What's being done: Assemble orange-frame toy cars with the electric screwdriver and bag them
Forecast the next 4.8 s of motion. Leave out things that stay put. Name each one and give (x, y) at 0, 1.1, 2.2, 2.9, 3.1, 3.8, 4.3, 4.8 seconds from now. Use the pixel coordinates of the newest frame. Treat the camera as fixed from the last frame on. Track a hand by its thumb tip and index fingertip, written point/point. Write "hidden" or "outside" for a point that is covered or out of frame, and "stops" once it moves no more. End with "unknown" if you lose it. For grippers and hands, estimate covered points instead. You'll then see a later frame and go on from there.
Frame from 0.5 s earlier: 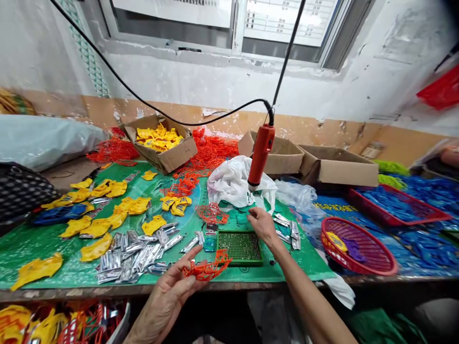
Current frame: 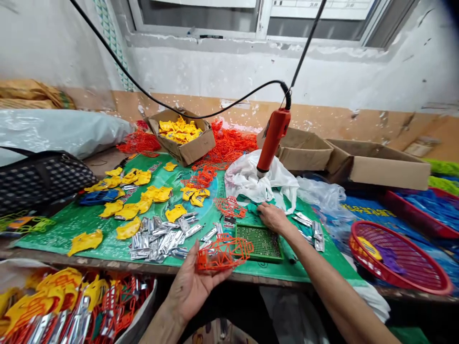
orange plastic car frame: (224, 254) (224, 270) (221, 268) (220, 266) (220, 267) (224, 272) (227, 275) (234, 280)
small teal plastic car part: hidden (231, 260) (239, 265) (231, 269) (230, 269) (232, 274) (237, 280) (239, 281)
left hand: (205, 243)/(215, 246) (227, 259)/(226, 243) (222, 255)/(221, 251) (223, 255)/(221, 247) (223, 255)/(221, 248) (224, 260)/(220, 252) (237, 275)/(229, 259) (240, 279)/(232, 263)
right hand: (257, 217)/(257, 211) (234, 257)/(223, 245) (237, 274)/(235, 254) (230, 277)/(226, 253) (230, 277)/(226, 255) (233, 282)/(229, 263) (237, 286)/(232, 265) (242, 294)/(245, 275)

